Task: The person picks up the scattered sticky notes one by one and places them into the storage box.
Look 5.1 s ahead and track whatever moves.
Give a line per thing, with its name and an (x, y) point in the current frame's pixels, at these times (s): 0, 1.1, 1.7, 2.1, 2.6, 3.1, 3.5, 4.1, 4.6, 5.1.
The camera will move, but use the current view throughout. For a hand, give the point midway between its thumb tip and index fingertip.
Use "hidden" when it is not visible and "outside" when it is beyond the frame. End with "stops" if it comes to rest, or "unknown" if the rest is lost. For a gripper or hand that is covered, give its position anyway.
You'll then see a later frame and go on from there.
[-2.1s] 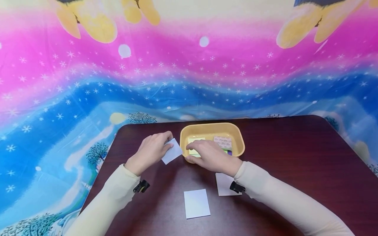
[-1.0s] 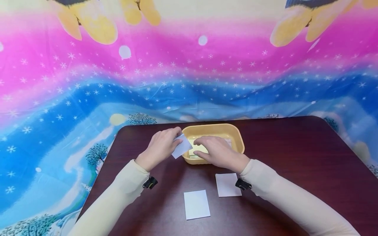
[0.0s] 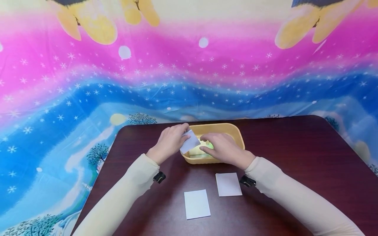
pale blue-white sticky note pad: (190, 142) (196, 144) (197, 144) stops
left hand: (192, 135) (200, 137) (202, 138) stops
right hand: (202, 145) (205, 144) (206, 145) (207, 144) (209, 144) stops

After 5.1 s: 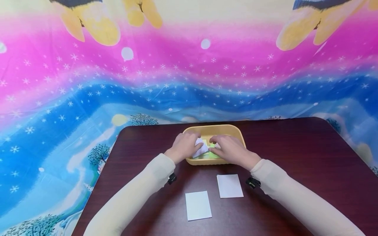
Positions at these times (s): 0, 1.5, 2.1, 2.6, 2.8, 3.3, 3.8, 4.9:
left hand: (203, 140) (203, 149) (204, 152) (205, 157) (205, 158) (207, 164) (209, 166) (215, 182)
right hand: (211, 147) (215, 153) (216, 156) (218, 162) (219, 163) (219, 168) (221, 173) (226, 179)

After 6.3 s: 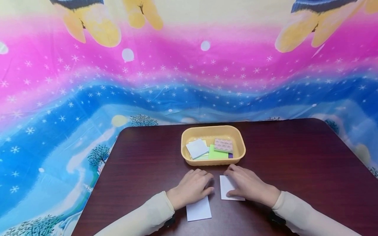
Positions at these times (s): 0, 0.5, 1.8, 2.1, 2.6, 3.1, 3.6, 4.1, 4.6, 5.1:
white sticky note pad with yellow edge: (232, 187) (232, 186) (233, 185) (234, 183) (236, 180) (238, 177) (238, 175) (238, 174) (237, 170) (236, 167)
left hand: (215, 184) (215, 184) (216, 182) (217, 181) (219, 179) (220, 177) (220, 176) (221, 173) (221, 168) (221, 165)
right hand: (228, 187) (229, 180) (230, 180) (231, 178) (234, 175) (234, 172) (235, 171) (235, 168) (235, 165) (236, 162)

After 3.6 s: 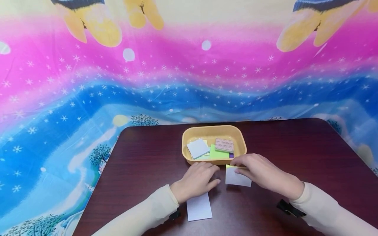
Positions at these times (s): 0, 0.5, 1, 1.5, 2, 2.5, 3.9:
white sticky note pad with yellow edge: (239, 176) (238, 174) (238, 170) (237, 167) (237, 163) (234, 160) (230, 148)
left hand: (221, 176) (222, 173) (222, 169) (221, 165) (219, 161) (217, 157) (217, 149)
right hand: (236, 171) (236, 168) (236, 165) (237, 162) (236, 158) (233, 155) (230, 142)

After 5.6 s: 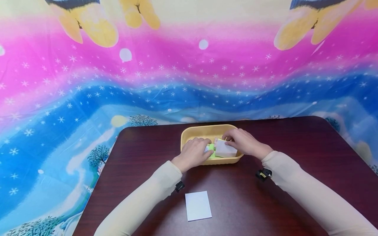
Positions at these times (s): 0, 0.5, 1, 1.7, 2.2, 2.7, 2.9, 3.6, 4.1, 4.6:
right hand: (226, 143) (225, 142) (224, 141) (223, 140) (222, 140) (221, 142) (221, 143) (220, 148) (220, 152) (219, 156)

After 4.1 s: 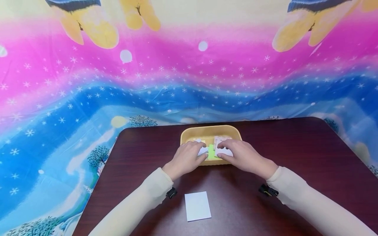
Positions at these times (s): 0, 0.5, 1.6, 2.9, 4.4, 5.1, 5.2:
left hand: (209, 151) (209, 152) (209, 158) (205, 164) (206, 189) (202, 200) (202, 200)
right hand: (220, 152) (219, 156) (218, 164) (218, 172) (217, 176) stops

